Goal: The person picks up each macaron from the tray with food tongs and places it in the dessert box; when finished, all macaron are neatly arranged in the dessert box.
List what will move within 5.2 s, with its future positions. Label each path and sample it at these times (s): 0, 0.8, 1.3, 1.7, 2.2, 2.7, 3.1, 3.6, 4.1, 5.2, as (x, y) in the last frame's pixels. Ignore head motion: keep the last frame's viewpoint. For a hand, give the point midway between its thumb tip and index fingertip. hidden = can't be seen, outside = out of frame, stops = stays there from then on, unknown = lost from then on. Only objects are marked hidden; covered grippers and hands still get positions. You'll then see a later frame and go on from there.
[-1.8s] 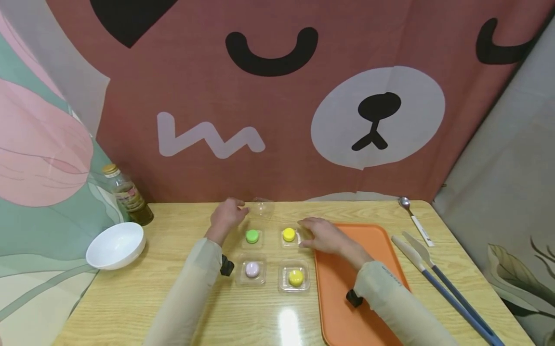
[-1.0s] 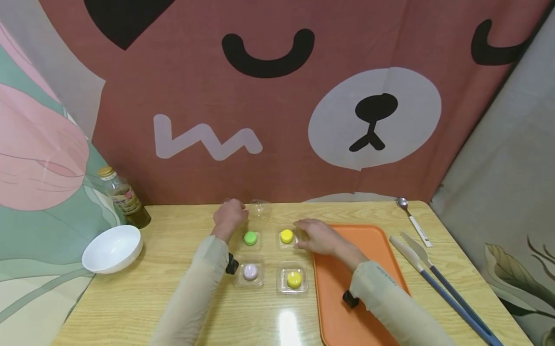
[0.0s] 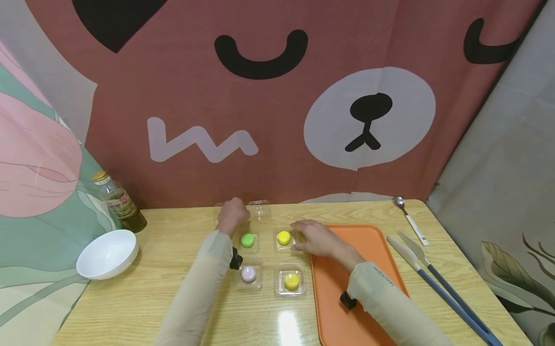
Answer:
clear plastic dessert box lid: (258, 210) (265, 210) (277, 201) (286, 209) (287, 213) (288, 212) (293, 212) (290, 212) (290, 216) (284, 235)
left hand: (245, 216) (249, 216) (267, 203) (275, 210) (280, 218) (281, 210) (286, 209) (286, 210) (285, 212) (282, 233)

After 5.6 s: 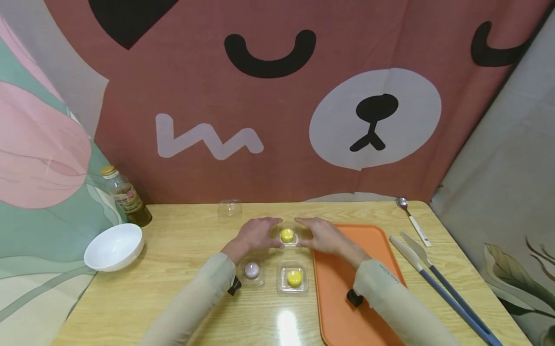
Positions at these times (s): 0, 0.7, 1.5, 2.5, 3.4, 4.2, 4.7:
clear plastic dessert box lid: (230, 209) (230, 209) (230, 209) (230, 209) (230, 208) (232, 209) (241, 203)
left hand: (285, 233) (286, 236) (286, 236) (226, 199) (221, 213) (223, 213) (232, 206)
right hand: (297, 232) (298, 235) (298, 236) (270, 230) (258, 234) (257, 235) (262, 214)

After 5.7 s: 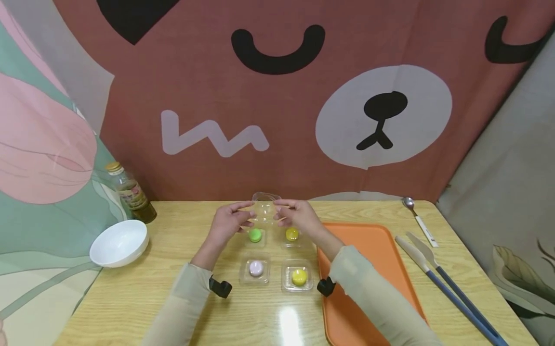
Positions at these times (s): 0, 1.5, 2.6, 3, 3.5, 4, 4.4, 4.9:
clear plastic dessert box lid: (265, 209) (264, 207) (260, 218) (258, 220) (256, 223) (255, 232) stops
left hand: (256, 208) (256, 203) (254, 212) (253, 218) (250, 221) (249, 230) stops
right hand: (277, 206) (273, 206) (270, 217) (268, 220) (266, 221) (264, 229) stops

